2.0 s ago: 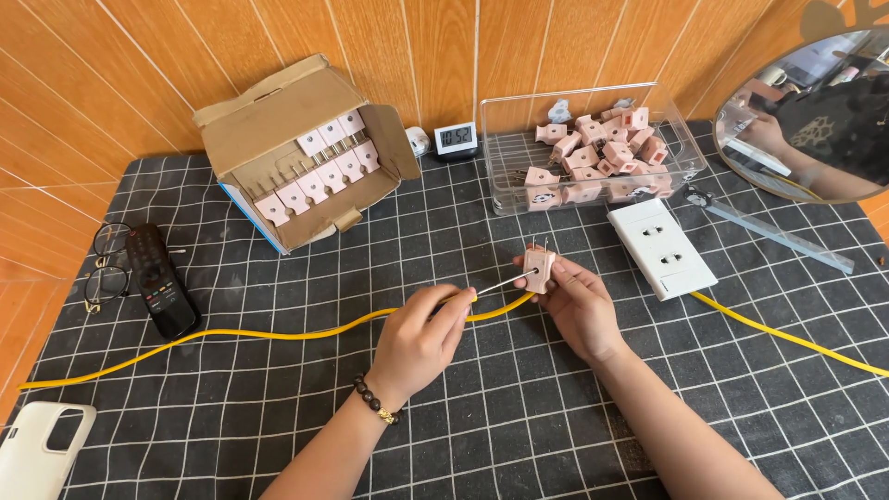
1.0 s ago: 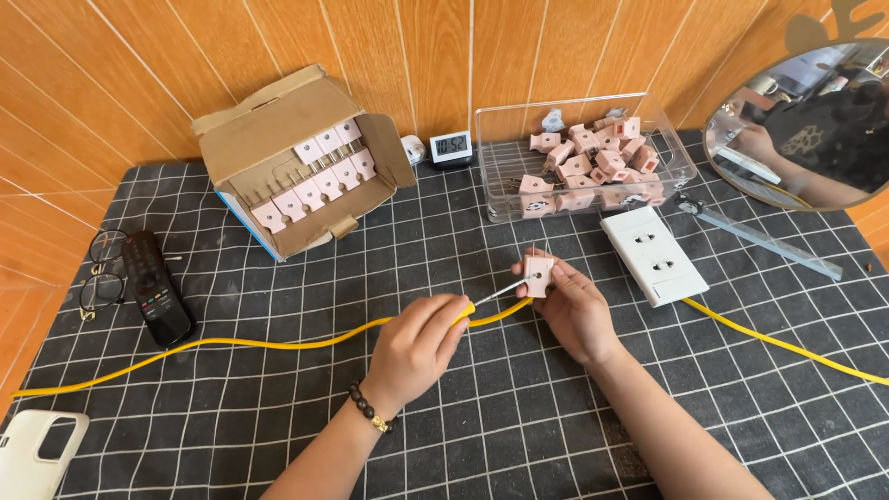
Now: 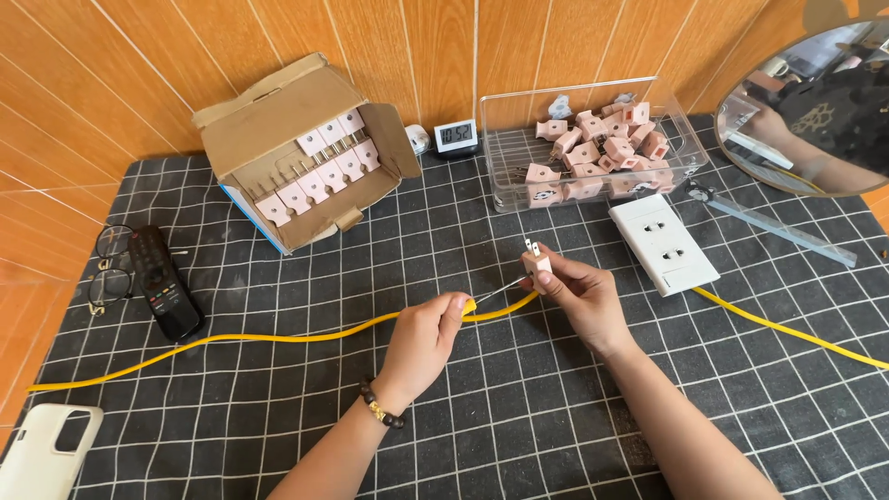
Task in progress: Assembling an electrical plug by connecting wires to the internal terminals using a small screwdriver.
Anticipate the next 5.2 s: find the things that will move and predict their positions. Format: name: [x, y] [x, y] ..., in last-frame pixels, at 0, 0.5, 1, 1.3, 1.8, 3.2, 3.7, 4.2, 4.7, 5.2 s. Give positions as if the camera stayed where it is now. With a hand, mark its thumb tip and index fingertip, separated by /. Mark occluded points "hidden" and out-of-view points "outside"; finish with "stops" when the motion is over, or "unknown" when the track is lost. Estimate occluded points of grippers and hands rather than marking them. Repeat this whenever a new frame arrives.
yellow and blue screwdriver: [469, 304] [460, 301] [464, 302] [468, 295] [472, 282] [484, 287] [475, 281] [473, 286] stops
yellow cable with stripped end: [288, 339] [289, 339] [293, 339] [293, 336] [300, 363] [295, 339] stops
left hand: [461, 303]/[469, 299] [447, 291]/[462, 292] [452, 294]/[464, 291] [461, 303]/[473, 285] [478, 279]/[481, 265] [471, 297]/[490, 282] [464, 279]/[475, 271] [464, 281]/[474, 277] [466, 281]/[476, 279] [472, 288]/[475, 270]
right hand: [535, 275]/[534, 245] [529, 282]/[532, 248] [535, 275]/[538, 245] [542, 272]/[541, 247] [560, 269]/[535, 264] [556, 274]/[552, 246] [544, 280]/[546, 252] stops

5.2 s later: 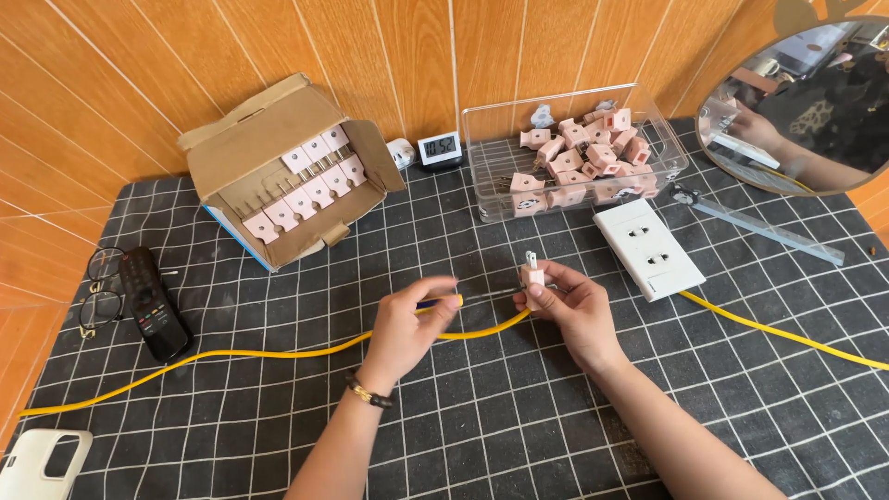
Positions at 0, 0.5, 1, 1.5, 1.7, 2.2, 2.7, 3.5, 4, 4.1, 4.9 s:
yellow and blue screwdriver: [456, 300] [455, 291] [453, 289] [453, 293] [455, 296] [456, 294] [455, 299] [462, 307] [484, 326] [487, 343] [479, 341]
pink plug casing half: [539, 279] [542, 275] [531, 273] [534, 285] [537, 281] [541, 280] [538, 279] [554, 281] [555, 298] [556, 300] hidden
left hand: [455, 300]/[458, 281] [452, 301]/[449, 264] [444, 294]/[452, 272] [443, 293]/[453, 284] [453, 300]/[458, 281] [451, 301]/[462, 279] [446, 293]/[458, 288] [450, 297]/[457, 300] [488, 332]/[491, 314] [488, 346]/[494, 328] [488, 332]/[487, 319]
right hand: [529, 285]/[531, 262] [531, 281]/[533, 261] [521, 272]/[519, 260] [522, 282]/[521, 264] [528, 279]/[526, 262] [530, 277]/[529, 260] [529, 279]/[526, 260] [524, 274]/[527, 262] [530, 262]/[519, 276] [528, 263]/[519, 277] [520, 365]/[527, 250]

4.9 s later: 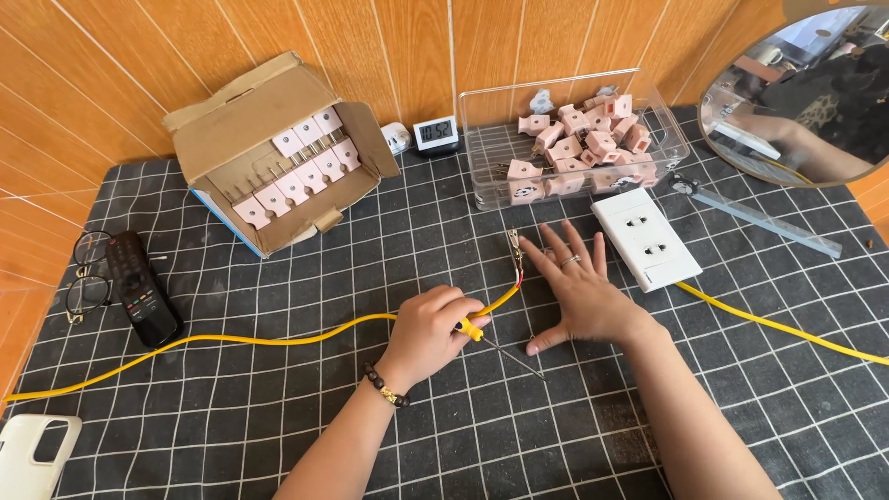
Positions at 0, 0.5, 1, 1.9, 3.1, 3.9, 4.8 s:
yellow and blue screwdriver: [474, 331] [473, 335] [466, 290] [454, 282] [452, 284] [474, 317] [453, 285]
metal plug prong: [515, 246] [515, 246] [524, 258] [535, 251] [536, 247] hidden [524, 250]
metal plug prong: [510, 243] [510, 243] [510, 243] [510, 243] [510, 243] [510, 243] [531, 255]
left hand: [483, 322]/[482, 308] [485, 328]/[485, 315] [470, 305]/[471, 281] [451, 291]/[458, 276] [466, 299]/[459, 280] [463, 318]/[473, 304] [458, 297]/[458, 272]
right hand: [514, 354]/[524, 239] [536, 251]/[533, 250] [528, 258]/[527, 245] [533, 254]/[529, 244] [532, 248]/[528, 242] [543, 251]/[543, 242] [535, 251]/[524, 249]

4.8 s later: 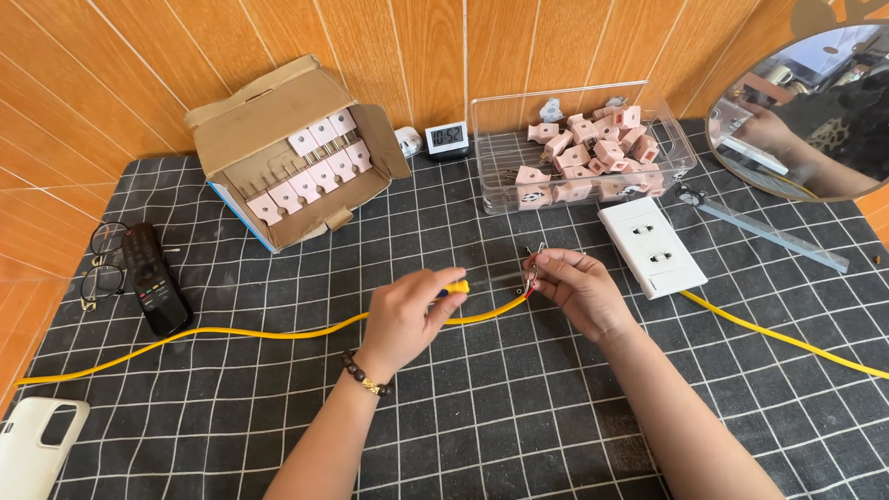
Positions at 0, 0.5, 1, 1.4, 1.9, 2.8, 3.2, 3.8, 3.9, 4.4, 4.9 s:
yellow and blue screwdriver: [460, 286] [459, 282] [462, 280] [458, 279] [452, 279] [437, 285] [476, 320] [479, 334] [477, 332] [475, 332] [451, 351]
pink plug casing half: hidden hidden hidden hidden hidden hidden [582, 289] [582, 289] [580, 288] [572, 285] [525, 282]
metal plug prong: [538, 258] [540, 255] [539, 254] [538, 253] [541, 252] [473, 221] [493, 303] [503, 318] [502, 311] [501, 309] [491, 297]
left hand: [464, 298]/[465, 273] [455, 285]/[463, 273] [453, 283]/[466, 277] [449, 276]/[460, 270] [444, 272]/[452, 270] [438, 285]/[433, 275] [477, 307]/[487, 289] [484, 318]/[493, 307] [483, 315]/[491, 303] [483, 313]/[488, 303] [477, 307]/[482, 294]
right hand: [541, 257]/[531, 254] [543, 254]/[535, 255] [539, 255]/[536, 255] [537, 256]/[535, 255] [539, 254]/[535, 253] [539, 257]/[533, 262] [491, 307]/[487, 303] [508, 307]/[493, 298] [540, 300]/[538, 279] [560, 296]/[570, 269] [517, 281]/[508, 288]

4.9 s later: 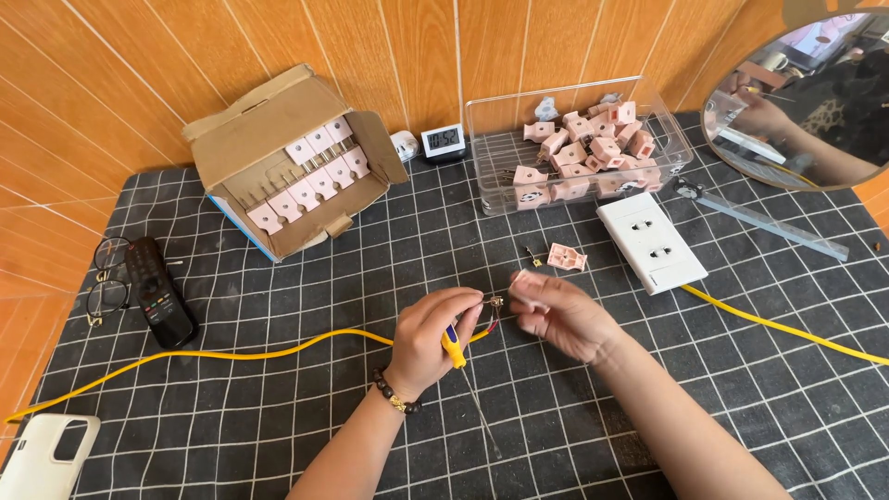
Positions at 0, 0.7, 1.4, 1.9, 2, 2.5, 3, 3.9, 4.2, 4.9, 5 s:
yellow and blue screwdriver: [456, 354] [462, 359] [465, 353] [445, 285] [455, 285] [472, 297] [473, 296] [475, 292] [474, 291] [465, 279] [471, 284]
pink plug casing half: [526, 283] [517, 304] [513, 307] [533, 281] [543, 272] [554, 266] [557, 267] [554, 266] [552, 266] [586, 245] [571, 252]
metal plug prong: [493, 300] [498, 306] [494, 302] [511, 270] [522, 260] [535, 253] [538, 251] [537, 250] [535, 251] [554, 237] [557, 235]
left hand: [479, 309]/[483, 297] [482, 316]/[492, 304] [478, 317]/[486, 303] [460, 292]/[458, 271] [462, 293]/[457, 269] [470, 301]/[472, 291] [467, 296]/[469, 300] [468, 295]/[473, 279] stops
right hand: [518, 282]/[510, 289] [493, 323]/[491, 312] [491, 316]/[495, 327] [516, 286]/[514, 276] [525, 275]/[522, 268] [533, 265]/[534, 259] [538, 264]/[540, 256] [541, 265]/[544, 254] [540, 265]/[543, 256] [566, 234]/[561, 261] [558, 237]/[549, 258]

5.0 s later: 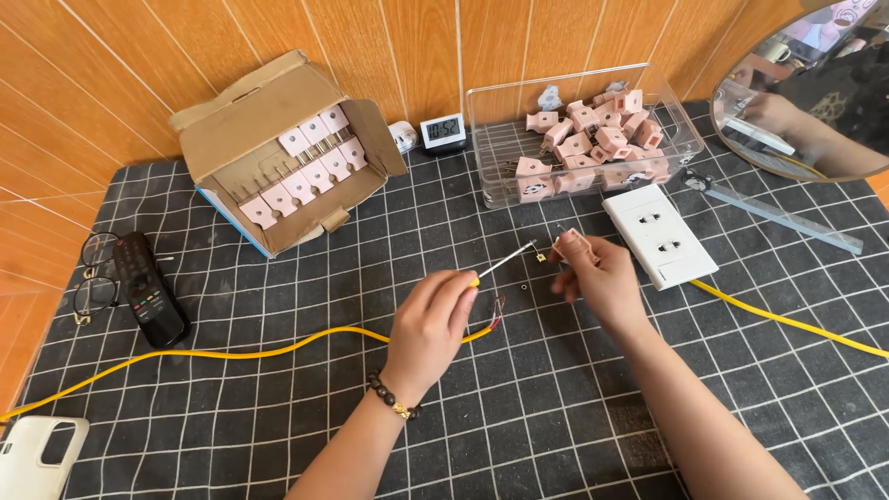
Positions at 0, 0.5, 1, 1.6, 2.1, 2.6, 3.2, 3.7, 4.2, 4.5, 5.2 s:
yellow and blue screwdriver: [474, 281] [476, 283] [469, 284] [451, 278] [448, 280] [457, 296] [463, 297] [462, 297] [454, 270] [466, 284] [461, 286]
pink plug casing half: [578, 247] [551, 259] [555, 255] [537, 274] [526, 290] [512, 307] [512, 306] [514, 308] [541, 258] [551, 250] [548, 253]
metal plug prong: [538, 253] [538, 253] [535, 255] [483, 268] [473, 283] [484, 295] [489, 295] [497, 290] [538, 244] stops
metal plug prong: [563, 229] hidden hidden hidden [510, 274] [496, 290] [495, 289] [504, 282] [548, 242] [557, 236] [547, 238]
left hand: [473, 289]/[475, 273] [476, 290]/[478, 277] [476, 288]/[473, 269] [475, 286]/[474, 273] [466, 284]/[470, 277] [477, 295]/[484, 287] [482, 299]/[488, 293] [479, 297]/[481, 278] [458, 282]/[455, 265] [465, 286]/[467, 277] [452, 279]/[463, 287]
right hand: [564, 232]/[554, 253] [548, 240]/[535, 256] [553, 240]/[540, 256] [534, 261]/[513, 286] [514, 278]/[493, 297] [510, 281]/[506, 318] [500, 299]/[508, 329] [502, 297]/[505, 325] [535, 253]/[523, 261] [542, 251]/[531, 263] [538, 259]/[530, 263]

